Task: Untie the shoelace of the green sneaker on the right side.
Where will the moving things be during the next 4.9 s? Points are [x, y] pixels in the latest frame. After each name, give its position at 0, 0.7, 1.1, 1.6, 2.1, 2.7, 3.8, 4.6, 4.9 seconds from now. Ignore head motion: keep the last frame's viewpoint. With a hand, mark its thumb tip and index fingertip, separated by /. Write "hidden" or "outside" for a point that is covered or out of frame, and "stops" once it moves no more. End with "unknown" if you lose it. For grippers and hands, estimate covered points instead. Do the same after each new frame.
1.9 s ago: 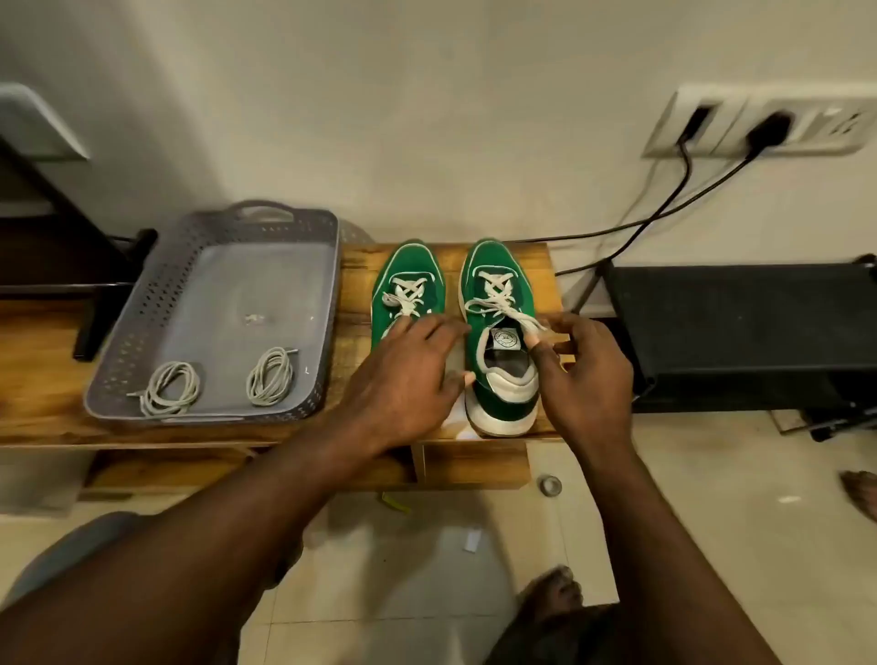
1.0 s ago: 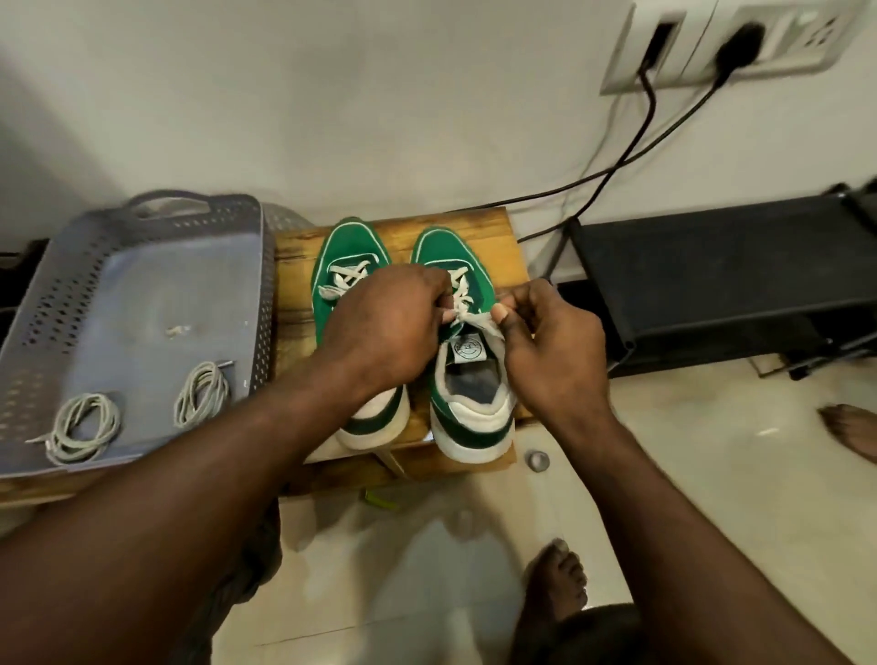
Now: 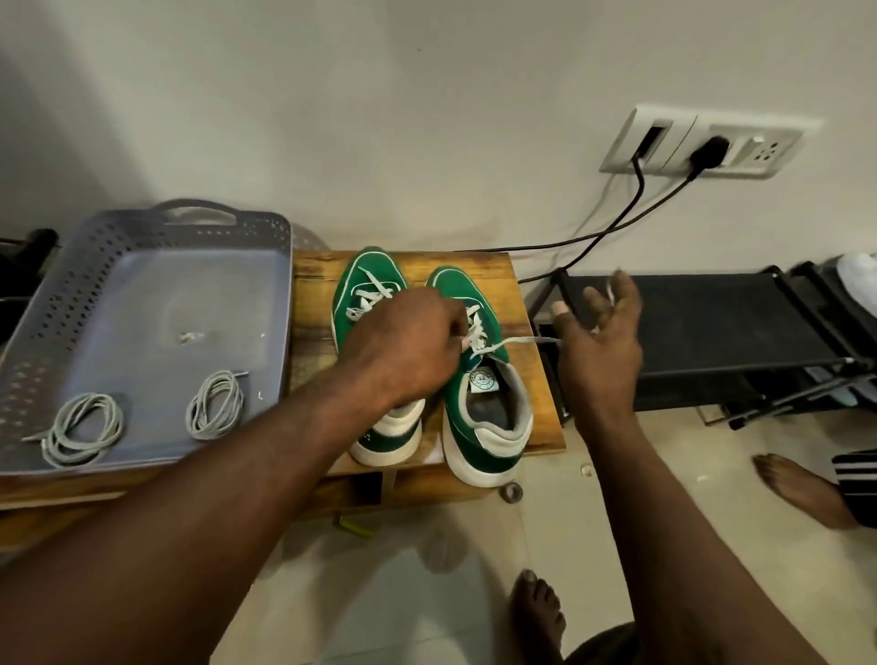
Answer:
white shoelace: [478, 336] [480, 343] [481, 342] [482, 337] [490, 353] [478, 340] [498, 360] [492, 352] [490, 348]
left hand: [461, 338]/[465, 330] [478, 368]/[468, 355] [477, 365]/[475, 353] [475, 367]/[478, 348] [461, 369]/[490, 365] [437, 297]/[394, 233] [482, 378]/[488, 367] [490, 350]/[475, 354] [503, 336]/[476, 362]
right hand: [567, 305]/[620, 270] [487, 355]/[493, 358] [484, 358]/[486, 352] [484, 348]/[495, 331] [542, 310]/[526, 333] [518, 327]/[541, 326] [512, 360]/[518, 326] [500, 358]/[512, 319] [512, 357]/[520, 319]

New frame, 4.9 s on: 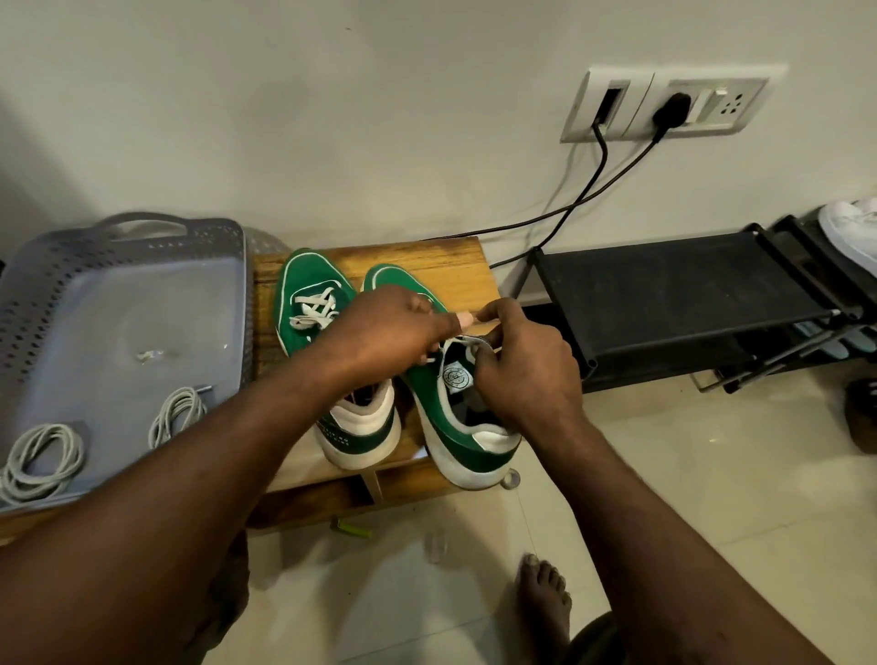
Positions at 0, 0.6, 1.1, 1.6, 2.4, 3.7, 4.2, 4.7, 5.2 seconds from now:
white shoelace: [449, 337] [456, 329] [410, 316] [435, 324] [438, 341] [465, 332] [449, 332] [458, 331] [459, 342]
left hand: [462, 323]/[437, 353] [468, 303]/[450, 338] [423, 237]/[421, 284] [416, 311]/[383, 255] [431, 352]/[414, 361] [424, 351]/[423, 344] [431, 351]/[427, 350] [447, 360]/[461, 327] [449, 371]/[454, 349]
right hand: [479, 343]/[483, 304] [475, 342]/[476, 309] [480, 336]/[481, 306] [466, 343]/[455, 304] [441, 356]/[447, 361] [493, 315]/[486, 322] [437, 348]/[450, 342] [460, 342]/[491, 290] [475, 346]/[486, 314]

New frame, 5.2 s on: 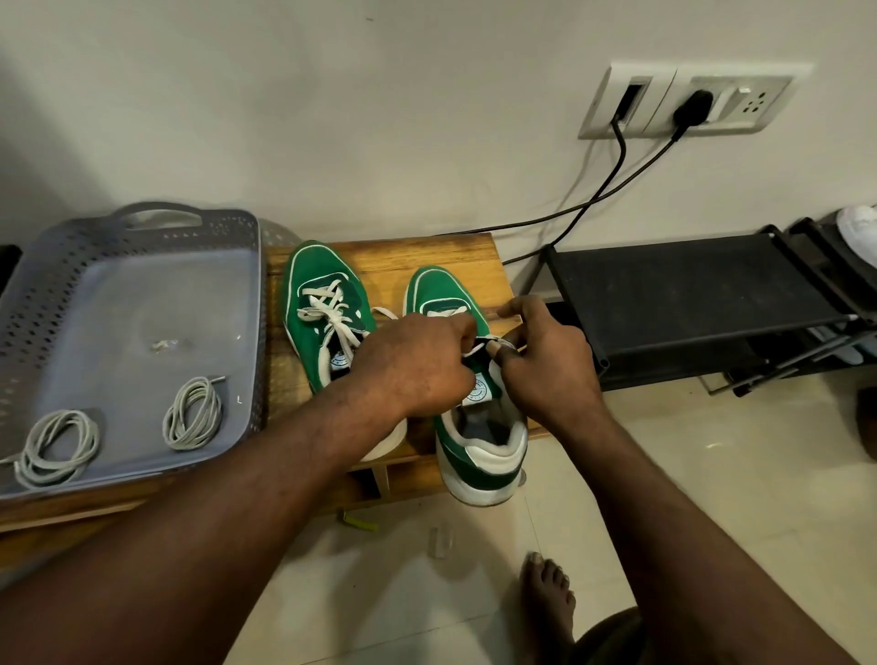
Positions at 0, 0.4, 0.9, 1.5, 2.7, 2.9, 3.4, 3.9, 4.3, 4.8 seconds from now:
white shoelace: [474, 339] [484, 339] [475, 335] [473, 334] [471, 333] [469, 338] [481, 325] [478, 319] [480, 321] [491, 325]
left hand: [464, 367]/[469, 345] [472, 374]/[474, 376] [470, 354]/[456, 350] [483, 311]/[451, 339] [461, 338]/[458, 329] [482, 315]/[483, 330] [476, 339]/[454, 341] [445, 335]/[446, 327] [443, 338]/[441, 330] [448, 336]/[449, 325]
right hand: [490, 342]/[502, 310] [493, 342]/[498, 310] [482, 341]/[488, 310] [507, 335]/[514, 308] [495, 333]/[500, 295] [506, 334]/[504, 299] [490, 353]/[485, 316] [463, 339]/[479, 342] [479, 328]/[479, 335] [518, 303]/[510, 310]

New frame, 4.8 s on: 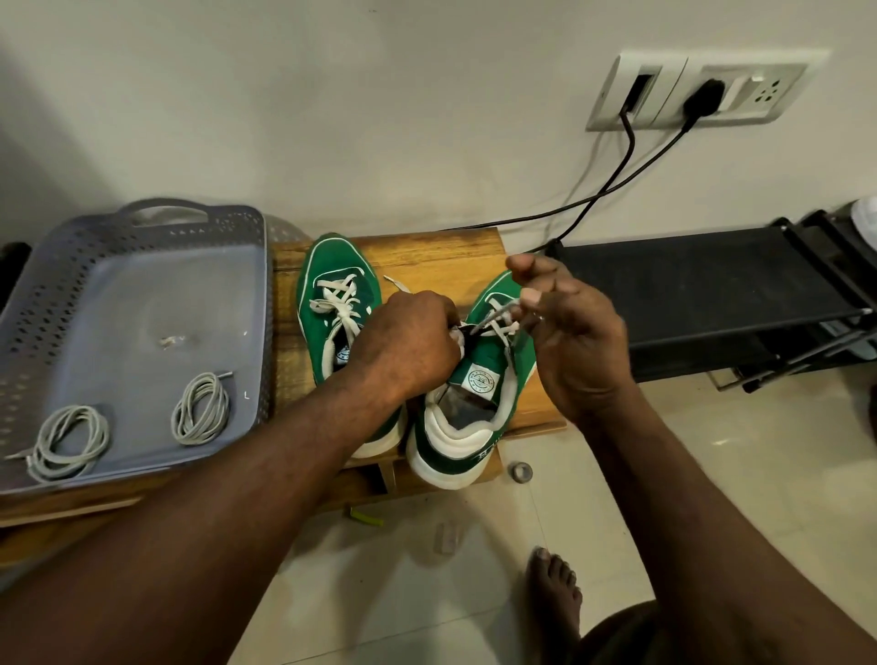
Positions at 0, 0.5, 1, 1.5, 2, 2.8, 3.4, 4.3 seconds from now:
white shoelace: [499, 319] [490, 319] [492, 331] [506, 321] [471, 319] [480, 341] [486, 337] [479, 344]
left hand: [455, 332]/[455, 320] [461, 331]/[460, 324] [456, 331]/[462, 313] [451, 337]/[471, 303] [486, 357]/[496, 318] [477, 373]/[479, 352] [505, 344]/[482, 357] [526, 296]/[519, 343]
right hand: [526, 297]/[517, 304] [476, 347]/[486, 345] [486, 310]/[502, 335] [528, 287]/[534, 282] [497, 342]/[512, 298] [515, 329]/[515, 303] [516, 334]/[518, 304] [517, 334]/[521, 316]

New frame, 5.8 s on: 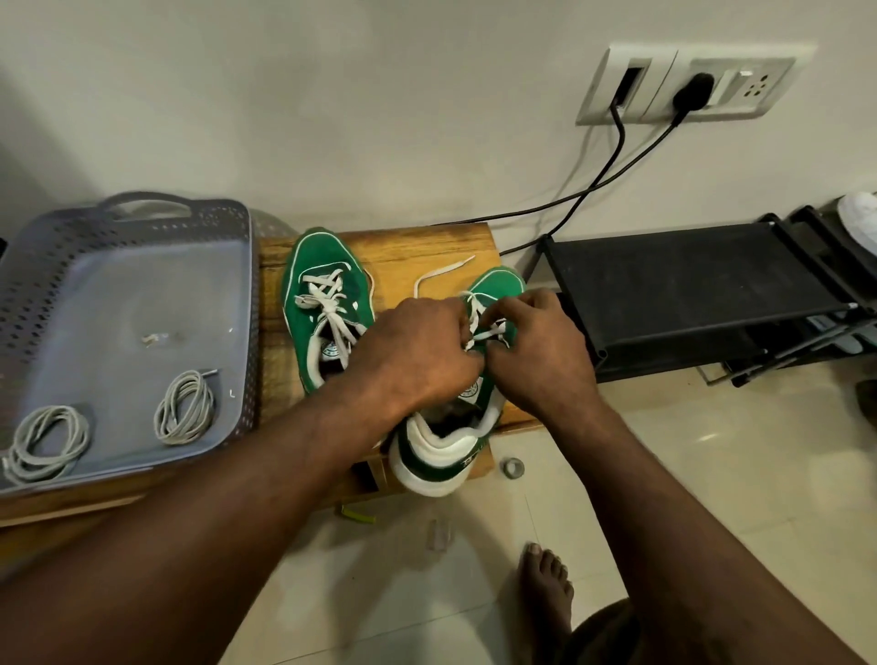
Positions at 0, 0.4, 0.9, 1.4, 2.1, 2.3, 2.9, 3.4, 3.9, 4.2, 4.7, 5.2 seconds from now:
green sneaker: [462, 383] [461, 389] [462, 393] [464, 392] [463, 392] [464, 393] [467, 396] [466, 394] [462, 396] [474, 409] [472, 408] [477, 400]
white shoelace: [477, 319] [474, 314] [472, 318] [475, 326] [478, 328] [473, 323] [485, 330] [488, 335] [471, 328] [465, 341] [471, 346] [494, 325]
left hand: [476, 352]/[467, 339] [447, 336]/[449, 321] [448, 343]/[446, 334] [455, 343]/[451, 341] [453, 345]/[457, 340] [445, 342]/[450, 339] [456, 361]/[473, 325] [457, 366]/[467, 317] [454, 365]/[459, 327] [460, 355]/[450, 353] [483, 345]/[468, 359] [492, 331]/[486, 356]
right hand: [486, 343]/[484, 315] [463, 335]/[484, 347] [453, 337]/[480, 351] [469, 325]/[491, 344] [467, 350]/[487, 351] [458, 357]/[466, 359] [500, 310]/[528, 282] [560, 274]/[545, 277] [475, 346]/[487, 299] [470, 343]/[472, 313] [481, 331]/[484, 330] [494, 331]/[492, 325]

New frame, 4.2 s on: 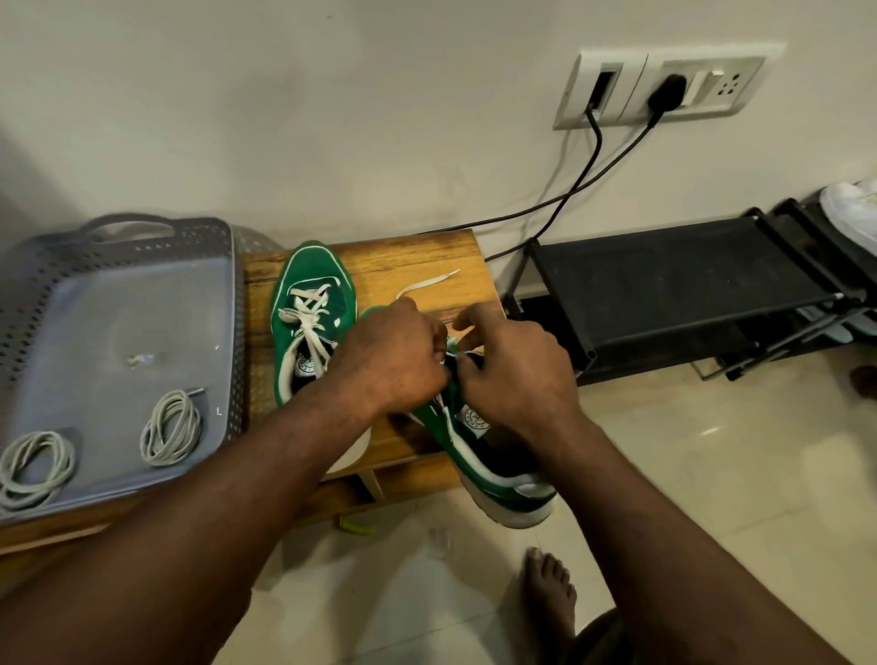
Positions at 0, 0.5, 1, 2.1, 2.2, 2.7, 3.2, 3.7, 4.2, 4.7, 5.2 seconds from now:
green sneaker: [460, 417] [459, 416] [464, 407] [463, 413] [462, 413] [469, 411] [466, 414] [447, 389] [442, 408] stops
white shoelace: [449, 350] [455, 354] [475, 333] [450, 348] [455, 351] [450, 337] [438, 333] [457, 324] [450, 332] [454, 342] [463, 348]
left hand: [445, 364]/[435, 362] [467, 353]/[454, 367] [474, 338]/[468, 364] [451, 354]/[445, 357] [456, 353]/[453, 358] [454, 338]/[443, 326] [445, 324]/[445, 336] [457, 354]/[448, 325] [438, 347]/[439, 337] [450, 354]/[447, 344] [448, 352]/[447, 339]
right hand: [455, 351]/[455, 321] [466, 338]/[468, 337] [479, 338]/[476, 332] [469, 334]/[467, 335] [471, 335]/[469, 338] [480, 331]/[483, 319] [481, 342]/[479, 323] [484, 337]/[485, 308] [452, 350]/[466, 345] [455, 353]/[470, 366] [456, 345]/[480, 357]

